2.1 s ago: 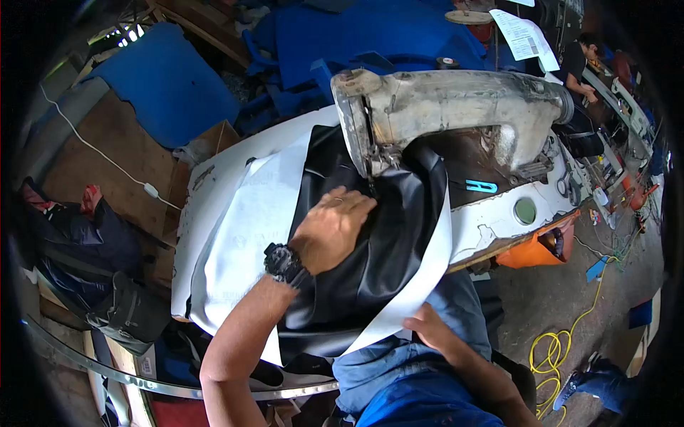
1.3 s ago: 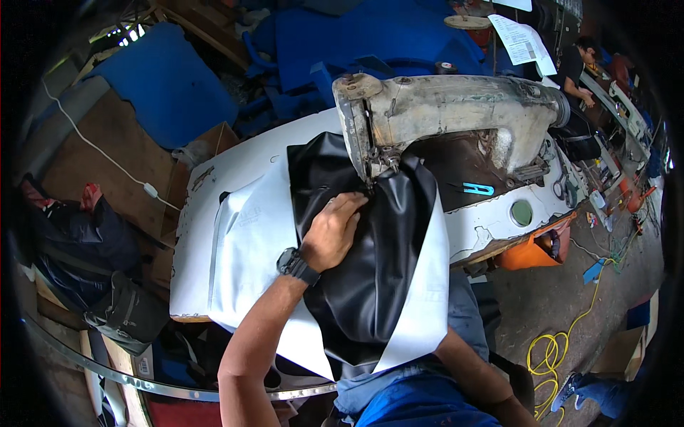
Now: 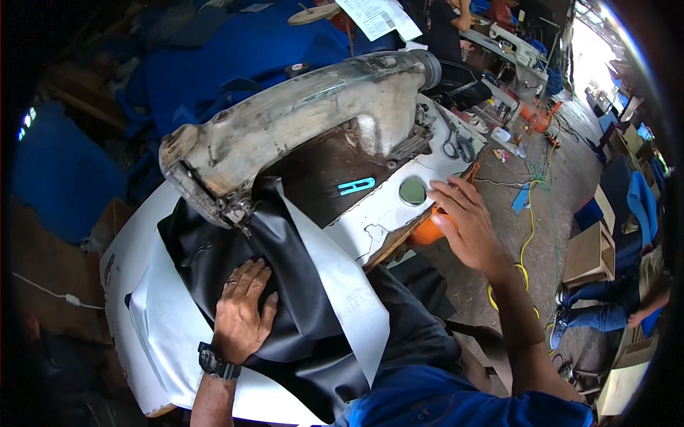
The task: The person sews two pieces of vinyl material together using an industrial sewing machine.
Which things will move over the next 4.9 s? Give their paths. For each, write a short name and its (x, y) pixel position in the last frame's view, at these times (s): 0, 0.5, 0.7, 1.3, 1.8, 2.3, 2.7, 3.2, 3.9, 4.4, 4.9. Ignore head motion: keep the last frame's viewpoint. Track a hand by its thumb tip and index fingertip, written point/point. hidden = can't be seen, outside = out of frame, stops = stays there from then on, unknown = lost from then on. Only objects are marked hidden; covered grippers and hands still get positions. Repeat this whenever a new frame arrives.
left hand: (270, 296)/(266, 269) (288, 291)/(280, 266) (289, 290)/(282, 267) (289, 288)/(277, 264) (286, 286)/(275, 260) (283, 279)/(274, 255) (279, 277)/(273, 255) (278, 277)/(275, 256) (278, 277)/(275, 256) (267, 269)/(266, 248) (283, 293)/(277, 270)
right hand: (436, 217)/(433, 195) (282, 274)/(274, 254) (274, 263)/(270, 240) (291, 274)/(285, 253) (290, 277)/(283, 252) (287, 262)/(279, 243) (292, 263)/(285, 246) (293, 263)/(284, 246) (293, 262)/(285, 245) (288, 255)/(275, 236) (339, 305)/(325, 289)

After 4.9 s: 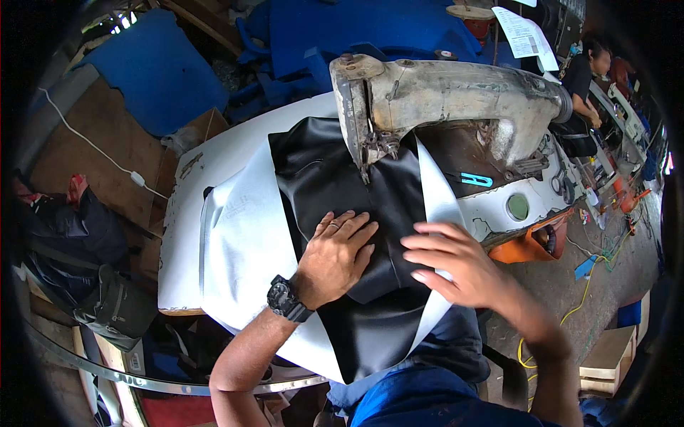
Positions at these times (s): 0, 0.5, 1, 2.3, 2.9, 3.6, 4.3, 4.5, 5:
black and white vinyl cover: (331, 243) (322, 244) (327, 253) (329, 251) (331, 241) (330, 225) (328, 222) (328, 220) (327, 212)
left hand: (369, 247)/(372, 224) (268, 233)/(240, 203) (383, 229)/(369, 190) (370, 284)/(373, 261) (377, 287)/(379, 259) (371, 278)/(376, 259) (369, 254)/(373, 237) (367, 249)/(372, 231) (365, 226)/(370, 210)
right hand: (419, 277)/(413, 258) (420, 288)/(413, 286) (442, 276)/(425, 280) (407, 314)/(397, 275) (416, 275)/(413, 261) (417, 269)/(413, 260) (412, 247)/(409, 236) (410, 242)/(407, 232) (404, 221)/(397, 206)

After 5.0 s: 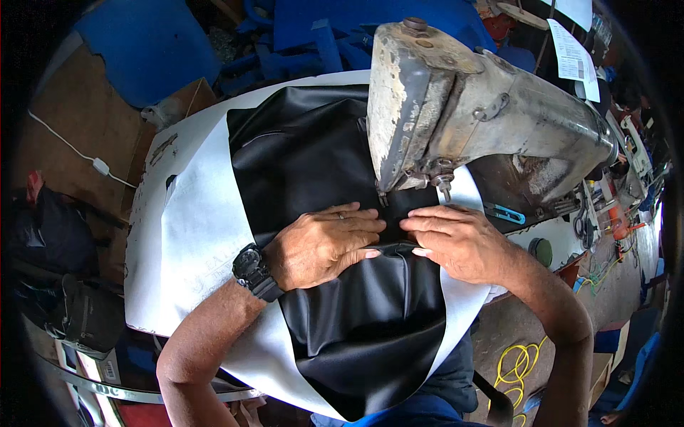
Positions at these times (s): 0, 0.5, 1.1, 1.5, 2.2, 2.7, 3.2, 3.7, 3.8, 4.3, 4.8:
black and white vinyl cover: (324, 235) (296, 232) (316, 255) (319, 271) (318, 264) (322, 256) (319, 268) (321, 251) (321, 251) (321, 237) (319, 238)
left hand: (371, 259)/(378, 237) (382, 246)/(381, 227) (271, 314)/(247, 268) (373, 254)/(369, 217) (372, 319)/(387, 301) (381, 320)/(390, 308) (380, 311)/(382, 296) (363, 329)/(371, 309) (363, 332)/(369, 316) (362, 336)/(367, 318) (365, 326)/(369, 308)
right hand: (419, 255)/(412, 235) (421, 246)/(418, 228) (440, 356)/(432, 314) (431, 324)/(417, 312) (525, 277)/(542, 244) (393, 300)/(392, 246) (448, 331)/(439, 287) (450, 309)/(441, 300) (449, 313)/(441, 302) (453, 316)/(447, 304) (455, 303)/(447, 294)

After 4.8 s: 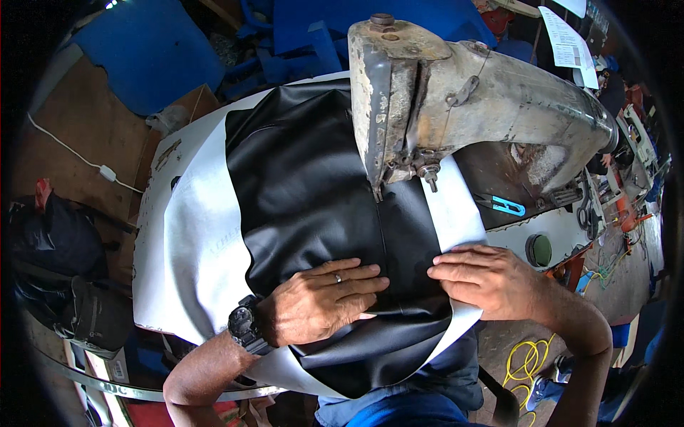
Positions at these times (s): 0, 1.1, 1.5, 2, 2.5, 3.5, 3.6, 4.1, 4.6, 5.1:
black and white vinyl cover: (318, 233) (318, 225) (315, 225) (315, 219) (316, 207) (301, 240) (303, 237) (306, 208) (309, 174) (313, 184)
left hand: (364, 319)/(367, 301) (363, 286)/(368, 272) (363, 276)/(369, 261) (363, 260)/(368, 244) (362, 235)/(366, 218) (331, 340)/(337, 311) (335, 342)/(349, 307) (310, 297)/(328, 271) (325, 246)/(348, 204) (365, 276)/(359, 250)
right hand: (456, 296)/(448, 287) (454, 268)/(446, 255) (452, 259)/(445, 243) (452, 246)/(443, 229) (448, 231)/(435, 210) (444, 316)/(423, 307) (430, 284)/(404, 263) (427, 266)/(403, 240) (402, 237)/(390, 212) (420, 255)/(400, 235)

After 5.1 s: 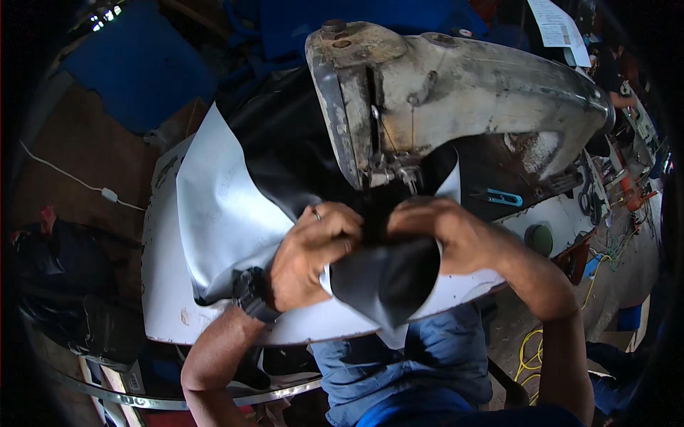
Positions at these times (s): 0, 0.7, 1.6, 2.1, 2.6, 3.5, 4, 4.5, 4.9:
black and white vinyl cover: (301, 194) (301, 197) (301, 196) (300, 191) (297, 188) (297, 187) (295, 187) stops
left hand: (359, 280)/(351, 256) (349, 286)/(363, 265) (336, 275)/(367, 255) (336, 263)/(365, 243) (341, 266)/(363, 246) (338, 254)/(357, 242) (339, 249)/(353, 242) (340, 251)/(352, 241) (337, 247)/(350, 235)
right hand: (414, 256)/(391, 238) (420, 283)/(390, 261) (423, 272)/(396, 251) (413, 254)/(389, 234) (408, 259)/(387, 245) (407, 244)/(390, 234) (407, 243)/(388, 233) (405, 241)/(385, 231) (403, 235)/(382, 223)

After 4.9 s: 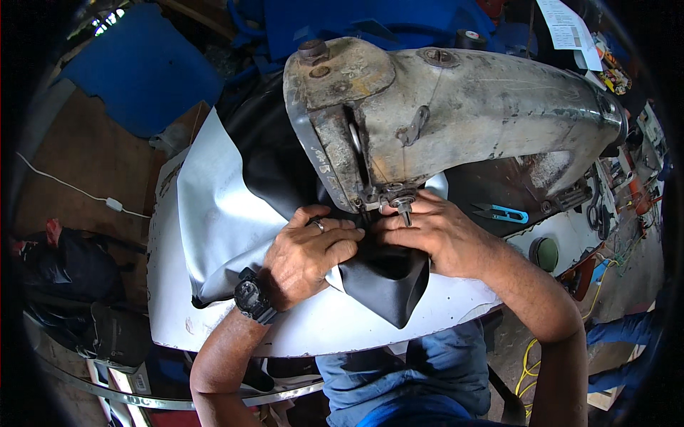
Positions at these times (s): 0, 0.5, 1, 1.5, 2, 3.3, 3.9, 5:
black and white vinyl cover: (293, 196) (290, 198) (292, 198) (291, 199) (290, 207) (288, 219) stops
left hand: (338, 260)/(350, 249) (347, 260)/(354, 247) (339, 258)/(353, 243) (342, 257)/(358, 241) (346, 263)/(362, 241) (365, 265)/(374, 241) (358, 277)/(372, 248) (244, 229)/(224, 205)
right hand: (405, 249)/(383, 238) (409, 254)/(389, 244) (409, 249)/(387, 237) (408, 252)/(386, 244) (412, 248)/(393, 237) (423, 229)/(398, 215) (423, 232)/(398, 216) (482, 280)/(486, 248)

